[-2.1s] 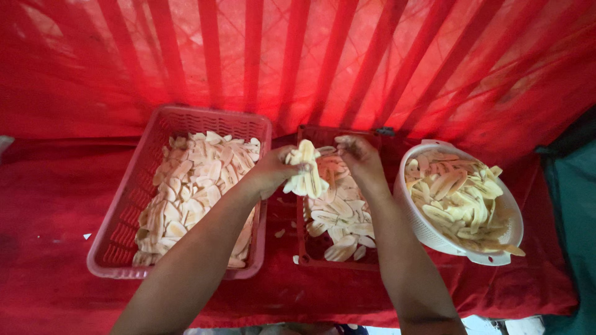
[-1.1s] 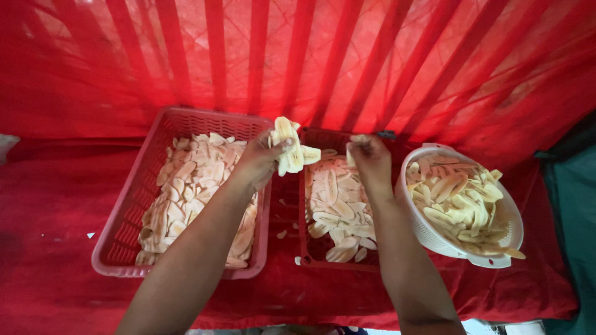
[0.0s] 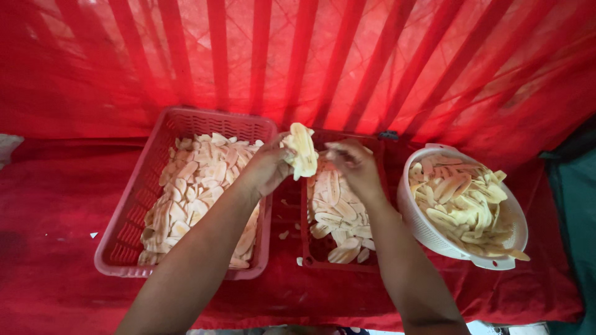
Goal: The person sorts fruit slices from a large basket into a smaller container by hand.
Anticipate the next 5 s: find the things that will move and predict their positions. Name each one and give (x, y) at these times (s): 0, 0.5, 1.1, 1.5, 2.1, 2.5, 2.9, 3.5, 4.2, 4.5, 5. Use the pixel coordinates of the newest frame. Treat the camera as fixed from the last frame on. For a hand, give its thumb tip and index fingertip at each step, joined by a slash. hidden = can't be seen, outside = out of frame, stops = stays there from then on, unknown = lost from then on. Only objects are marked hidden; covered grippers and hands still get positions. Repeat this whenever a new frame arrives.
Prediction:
bunch of banana slices: (301, 151) (306, 161) (305, 166) (310, 170) (312, 175) (315, 176) (318, 180) (313, 179) (301, 170) (305, 172) (303, 162)
left hand: (292, 152)/(302, 132) (304, 158)/(308, 142) (307, 168)/(311, 151) (309, 169)/(314, 151) (313, 178)/(320, 154) (319, 178)/(326, 157) (318, 165)/(328, 159) (315, 171)/(323, 160) (305, 162)/(307, 152) (306, 167)/(308, 150) (302, 160)/(300, 135)
right hand: (332, 156)/(331, 147) (315, 171)/(315, 150) (319, 168)/(316, 152) (359, 143)/(357, 134) (318, 162)/(318, 157) (335, 151)/(334, 148) (341, 148)/(339, 142) (361, 139)/(356, 146) (333, 204)/(333, 198) (348, 162)/(346, 153) (306, 192)/(306, 163)

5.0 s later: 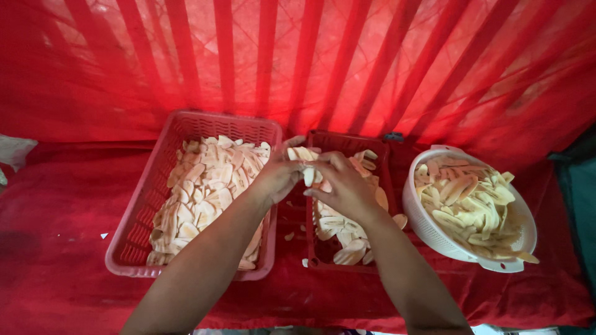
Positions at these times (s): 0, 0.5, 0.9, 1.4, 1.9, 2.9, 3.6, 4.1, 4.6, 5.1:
bunch of banana slices: (306, 164) (309, 163) (310, 165) (310, 169) (314, 171) (307, 161) (302, 151) (318, 163) (322, 170) (323, 170)
left hand: (305, 162)/(303, 137) (306, 161)/(305, 136) (311, 162)/(311, 139) (314, 170)/(315, 146) (317, 169)/(321, 149) (312, 162)/(311, 142) (300, 152)/(305, 138) (315, 172)/(319, 162) stops
right hand: (309, 194)/(308, 165) (357, 144)/(352, 153) (329, 166)/(328, 159) (358, 146)/(357, 143) (331, 168)/(325, 162) (345, 161)/(342, 156) (357, 152)/(353, 150) (322, 170)/(319, 153) (326, 170)/(329, 158) (331, 170)/(331, 155)

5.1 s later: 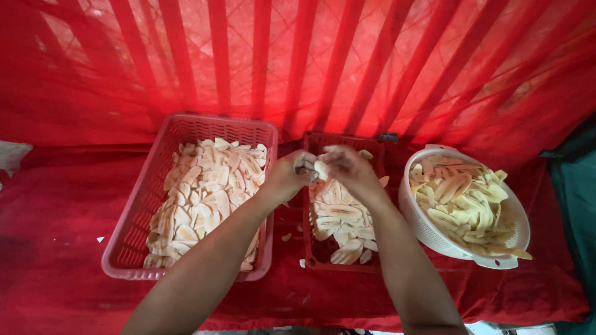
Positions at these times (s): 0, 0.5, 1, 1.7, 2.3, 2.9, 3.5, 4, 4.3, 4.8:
bunch of banana slices: hidden hidden hidden hidden hidden hidden hidden hidden (244, 148) (315, 178)
left hand: (315, 175)/(318, 163) (311, 172)/(305, 137) (271, 154)/(272, 151) (263, 198)/(261, 175) (259, 202)/(258, 179) (256, 189)/(242, 166) (247, 199)/(239, 171) (226, 181)/(234, 167) (246, 150)/(247, 140) (314, 182)/(330, 165)
right hand: (328, 169)/(328, 154) (329, 168)/(327, 161) (348, 153)/(346, 151) (346, 156)/(345, 150) (344, 157)/(343, 151) (345, 156)/(345, 152) (345, 158)/(345, 153) (343, 159)/(345, 154) (333, 161)/(332, 151) (345, 157)/(340, 154)

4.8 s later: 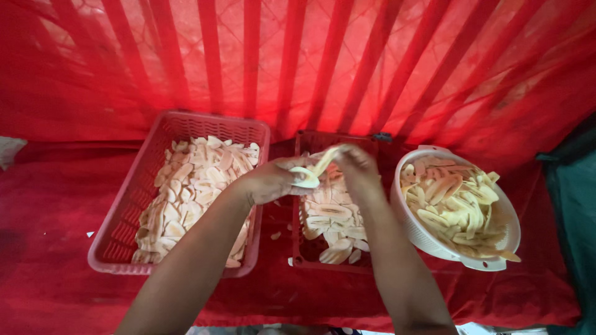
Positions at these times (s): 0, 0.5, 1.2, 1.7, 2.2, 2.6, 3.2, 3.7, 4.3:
bunch of banana slices: (305, 177) (302, 176) (305, 167) (315, 161) (288, 145) (298, 153) (298, 154) (299, 155) (305, 155)
left hand: (304, 180)/(321, 164) (299, 185)/(307, 147) (306, 178)/(311, 160) (304, 166)/(304, 156) (286, 146)/(288, 140) (297, 154)/(299, 149) (303, 161)/(298, 152) (301, 161)/(298, 152) (297, 156)/(295, 155)
right hand: (336, 156)/(331, 153) (316, 172)/(314, 163) (317, 174)/(317, 168) (330, 161)/(329, 160) (342, 151)/(342, 148) (317, 167)/(315, 157) (313, 164)/(314, 154) (343, 148)/(340, 143) (340, 156)/(337, 149)

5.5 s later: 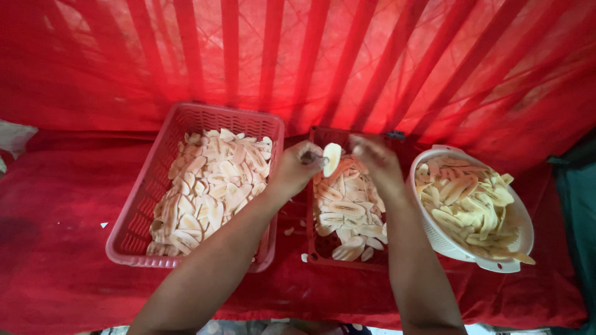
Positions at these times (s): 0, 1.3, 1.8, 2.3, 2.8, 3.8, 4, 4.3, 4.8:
bunch of banana slices: hidden hidden hidden hidden (252, 153) (296, 140) (297, 124) (299, 133) (325, 160)
left hand: (326, 162)/(322, 158) (244, 206)/(241, 173) (239, 206)/(239, 172) (226, 184)/(232, 161) (248, 153)/(255, 142) (292, 142)/(301, 131) (291, 128)/(298, 111) (292, 136)/(304, 120) (320, 162)/(330, 145)
right hand: (358, 150)/(356, 140) (353, 152)/(351, 147) (351, 153)/(349, 147) (349, 154)/(347, 149) (333, 163)/(329, 156) (305, 182)/(300, 176) (324, 165)/(319, 155) (373, 146)/(365, 143) (360, 152)/(358, 143)

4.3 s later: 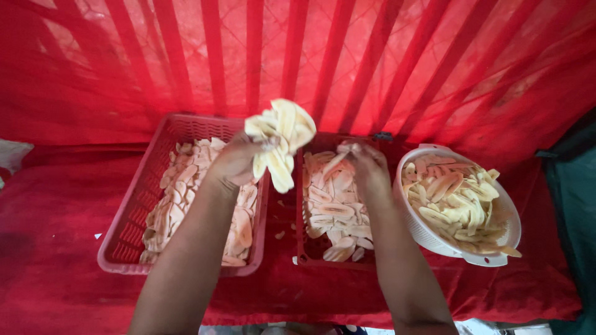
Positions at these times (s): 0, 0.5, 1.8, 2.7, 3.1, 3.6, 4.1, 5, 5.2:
bunch of banana slices: (281, 140) (310, 165) (307, 171) (312, 180) (315, 187) (300, 158) (289, 150) (297, 149) (286, 141)
left hand: (274, 142)/(286, 127) (304, 167)/(314, 150) (305, 172)/(316, 149) (311, 182)/(325, 160) (316, 191)/(329, 173) (303, 152)/(308, 141) (288, 143)/(290, 131) (299, 147)/(298, 131) (291, 141)/(292, 126)
right hand: (357, 149)/(349, 147) (344, 155)/(342, 146) (365, 144)/(357, 144) (360, 145)/(357, 141) (327, 168)/(325, 161) (349, 153)/(351, 146) (312, 170)/(308, 158) (325, 161)/(322, 158) (346, 148)/(344, 146)

